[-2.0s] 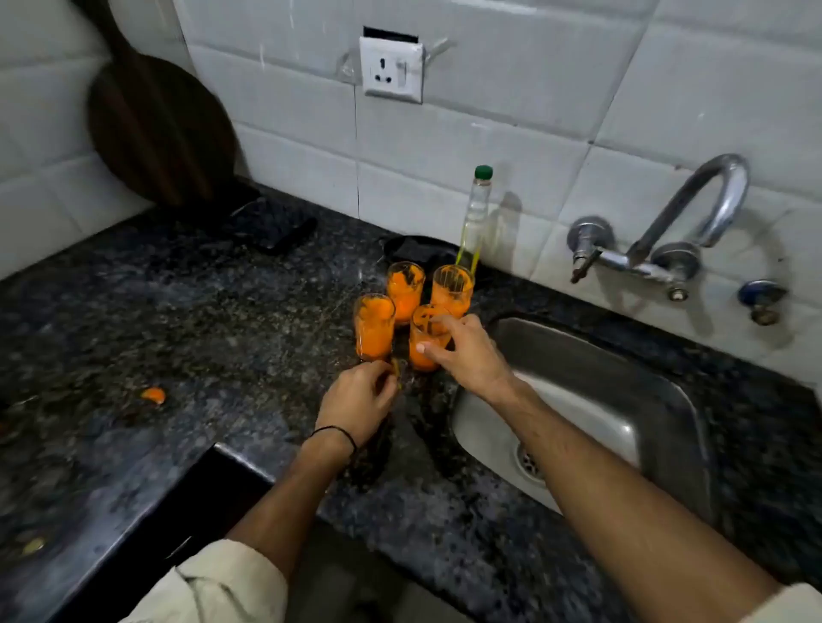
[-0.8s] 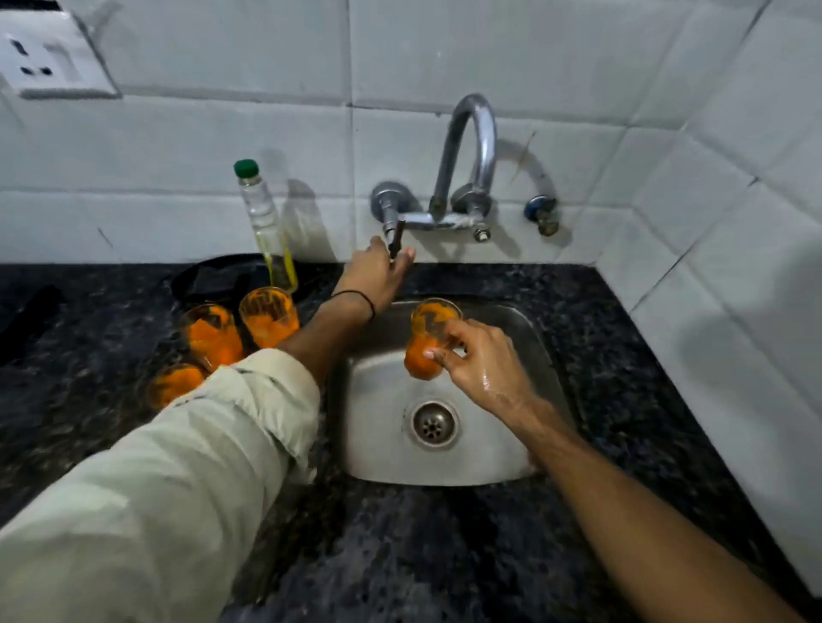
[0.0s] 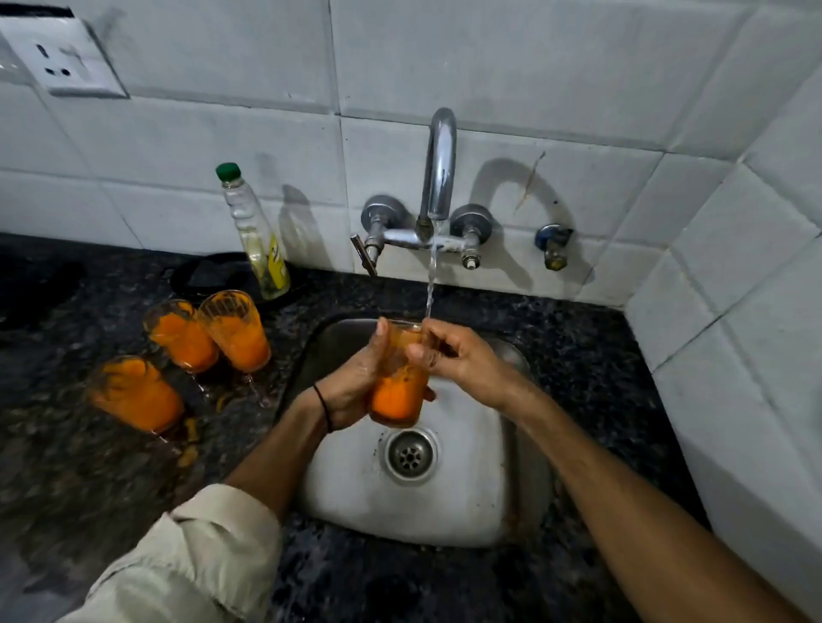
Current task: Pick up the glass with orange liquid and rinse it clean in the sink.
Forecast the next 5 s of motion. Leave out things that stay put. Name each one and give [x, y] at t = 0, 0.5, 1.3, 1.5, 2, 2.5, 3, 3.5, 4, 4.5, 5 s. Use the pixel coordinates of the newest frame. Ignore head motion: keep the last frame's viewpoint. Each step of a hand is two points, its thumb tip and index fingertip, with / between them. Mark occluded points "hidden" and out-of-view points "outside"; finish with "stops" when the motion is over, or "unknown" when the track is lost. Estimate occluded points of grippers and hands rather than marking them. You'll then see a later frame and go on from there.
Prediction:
small drinking glass: [401, 375] [406, 375] [412, 375] [419, 379] [412, 386] [410, 394] [401, 372] [406, 372] [404, 367] [401, 370] [394, 374]
left hand: [400, 319]/[438, 341] [422, 307]/[417, 315] [440, 361]/[431, 346] [438, 362]/[428, 343] [435, 385]/[436, 362] [435, 393]/[439, 365] [416, 404]/[412, 368] [417, 407]/[418, 365] [420, 400]/[415, 362] [416, 404]/[416, 364] [405, 407]/[407, 369]
right hand: [405, 349]/[414, 359] [400, 292]/[409, 331] [404, 307]/[411, 342] [400, 312]/[414, 338] [387, 332]/[403, 364] [389, 339]/[402, 373] [445, 404]/[403, 381] [437, 401]/[407, 389] [437, 398]/[397, 384] [429, 398]/[403, 392] [427, 405]/[393, 387]

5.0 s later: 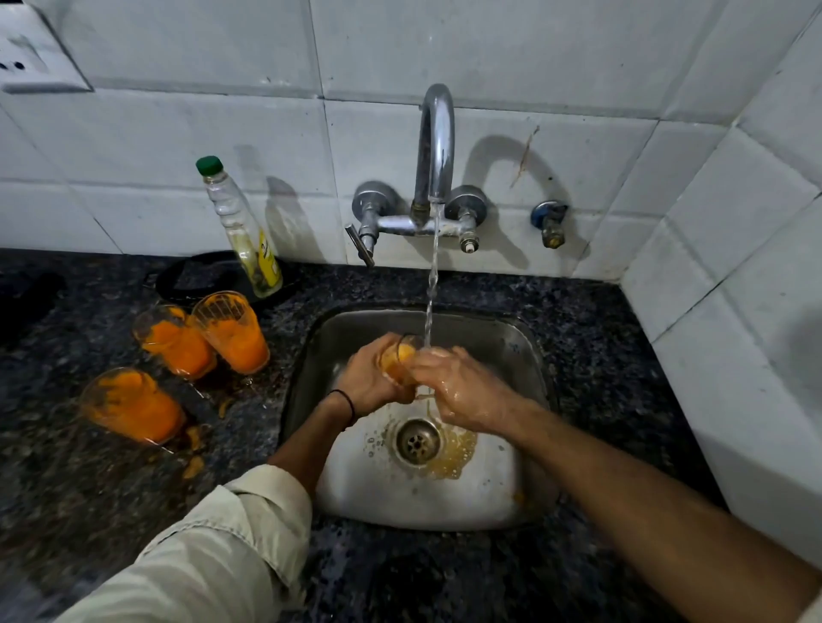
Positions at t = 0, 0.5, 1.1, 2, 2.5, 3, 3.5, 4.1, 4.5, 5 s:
small drinking glass: [401, 365] [411, 360] [413, 363] [414, 389] [418, 392] [425, 363] [417, 380] [410, 405] [431, 390] [418, 387]
left hand: [414, 397]/[413, 359] [420, 383]/[415, 356] [439, 386]/[419, 351] [442, 391]/[433, 355] [453, 376]/[430, 346] [438, 400]/[445, 342] [409, 404]/[420, 362] [439, 406]/[437, 389] [454, 381]/[446, 354] [444, 381]/[447, 359]
right hand: [436, 394]/[400, 378] [419, 386]/[400, 389] [416, 343]/[410, 356] [395, 330]/[410, 364] [391, 322]/[405, 352] [456, 382]/[428, 378] [414, 359]/[396, 371] [393, 347]/[409, 382] [391, 345]/[420, 372] [388, 333]/[414, 362]

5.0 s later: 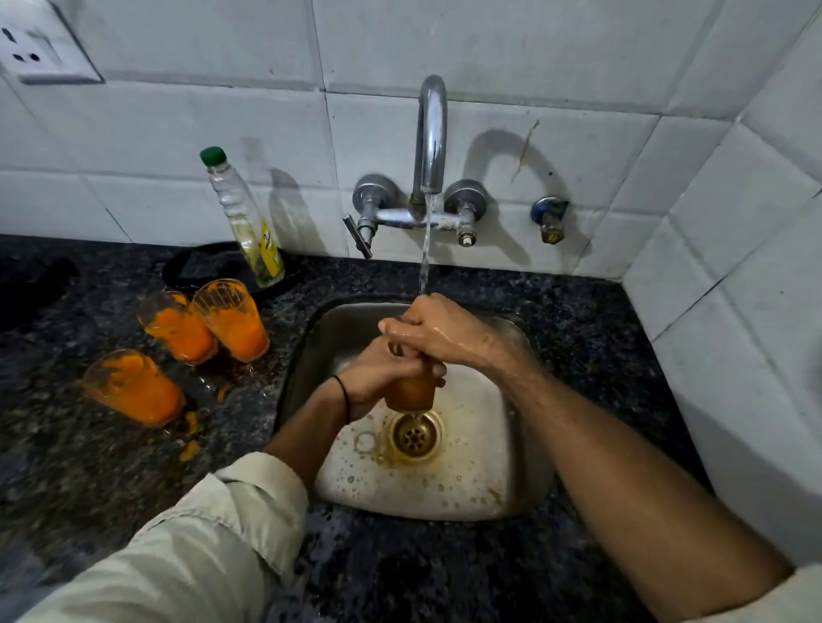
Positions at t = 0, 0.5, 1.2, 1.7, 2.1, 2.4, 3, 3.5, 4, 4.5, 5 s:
small drinking glass: [410, 376] [410, 360] [406, 338] [407, 343] [392, 383] [386, 398] [419, 369] [405, 360] [410, 335] [406, 337] [402, 339]
left hand: [435, 371]/[439, 350] [439, 352]/[431, 334] [423, 355]/[424, 323] [424, 375]/[415, 315] [374, 412]/[371, 372] [412, 424]/[411, 392] [444, 356]/[448, 335] [436, 353]/[437, 334] [437, 329]/[427, 316] [433, 346]/[416, 330] [443, 343]/[427, 322]
right hand: [381, 323]/[405, 352] [386, 300]/[401, 333] [409, 358]/[395, 347] [411, 366]/[397, 364] [396, 346]/[376, 370] [397, 354]/[392, 384] [381, 315]/[400, 344] [382, 304]/[397, 332] [389, 281]/[408, 318] [392, 303]/[406, 338] [399, 294]/[410, 330]

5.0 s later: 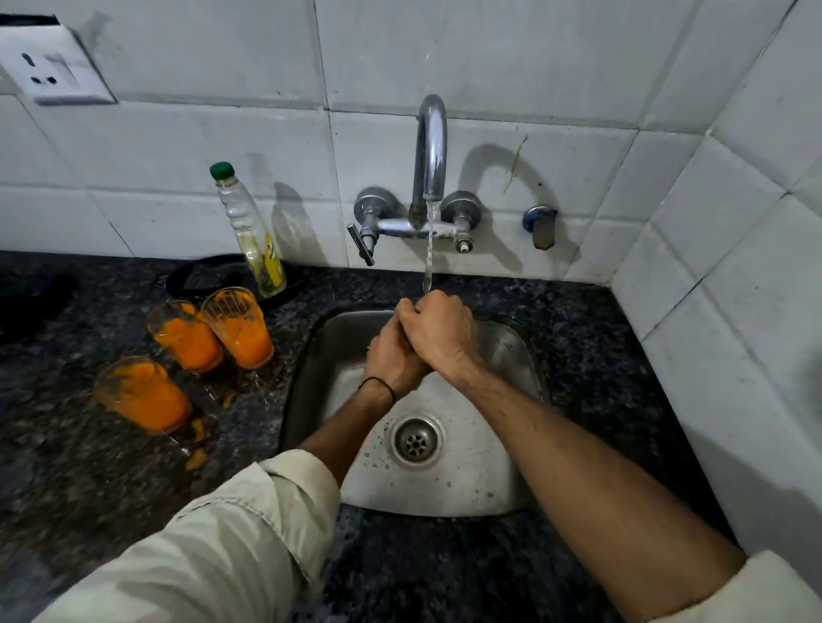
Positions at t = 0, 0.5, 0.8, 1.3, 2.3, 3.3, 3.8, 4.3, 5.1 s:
small drinking glass: [406, 340] [402, 342] [420, 337] [421, 341] [409, 384] [413, 377] [411, 357] [410, 353] [403, 336]
left hand: [445, 343]/[429, 324] [419, 339]/[417, 321] [437, 367]/[437, 327] [431, 370]/[421, 345] [405, 407]/[392, 371] [431, 369]/[441, 350] [443, 349]/[439, 332] [435, 337]/[428, 328] [419, 358]/[416, 325]
right hand: [403, 297]/[414, 331] [400, 345]/[390, 350] [427, 360]/[414, 354] [433, 366]/[414, 356] [405, 362]/[391, 374] [384, 327]/[403, 352] [396, 299]/[411, 332] [391, 287]/[404, 323] [412, 365]/[391, 361]

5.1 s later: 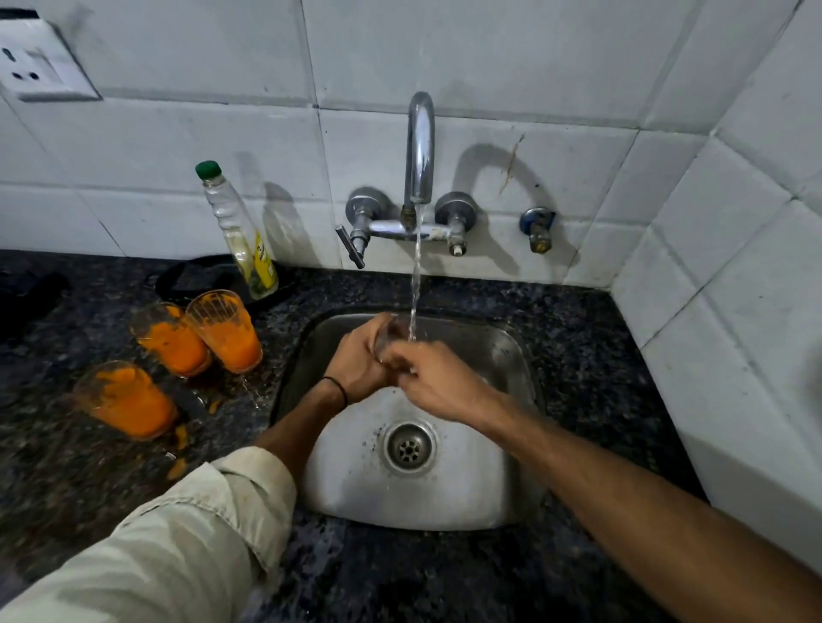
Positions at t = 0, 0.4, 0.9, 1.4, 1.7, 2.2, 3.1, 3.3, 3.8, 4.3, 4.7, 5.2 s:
small drinking glass: [392, 343] [397, 328] [402, 335] [398, 339] [389, 335] [394, 345] [402, 363] [397, 360] [393, 362] [408, 375] [391, 401] hidden
left hand: [409, 366]/[406, 331] [411, 332]/[415, 321] [419, 353]/[419, 330] [416, 363]/[414, 330] [410, 364]/[403, 329] [428, 337]/[414, 334] [418, 386]/[414, 354] [394, 396]/[400, 357] [406, 390]/[404, 354] [434, 387]/[414, 362] [398, 422]/[401, 398] [417, 360]/[416, 358]
right hand: [401, 373]/[379, 368] [391, 347]/[377, 343] [398, 356]/[385, 348] [409, 366]/[391, 355] [412, 364]/[394, 358] [390, 302]/[393, 341] [392, 334]/[389, 356] [414, 403]/[378, 381] [388, 382]/[380, 384] [417, 388]/[406, 397] [398, 368]/[394, 387] [371, 331]/[399, 364]

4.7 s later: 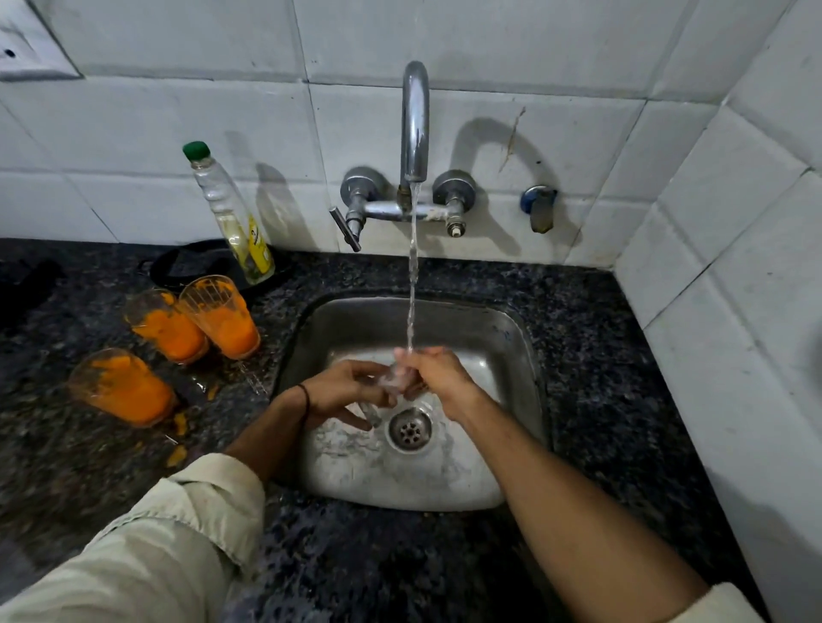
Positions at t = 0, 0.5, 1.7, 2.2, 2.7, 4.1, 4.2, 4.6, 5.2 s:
small drinking glass: [389, 385] hidden [403, 353] [405, 349] [404, 326] [392, 321] [389, 323] [404, 335] [398, 366]
left hand: [396, 406]/[399, 382] [415, 344]/[414, 342] [432, 347]/[437, 330] [434, 340]/[430, 333] [418, 366]/[424, 317] [401, 349]/[402, 314] [395, 356]/[397, 319] [403, 368]/[400, 319] [411, 368]/[406, 341]
right hand: [395, 352]/[392, 371] [367, 315]/[396, 348] [382, 304]/[410, 331] [385, 286]/[399, 320] [445, 348]/[414, 348] [396, 349]/[379, 353] [405, 358]/[381, 349] [387, 317]/[380, 335] [419, 336]/[409, 354]

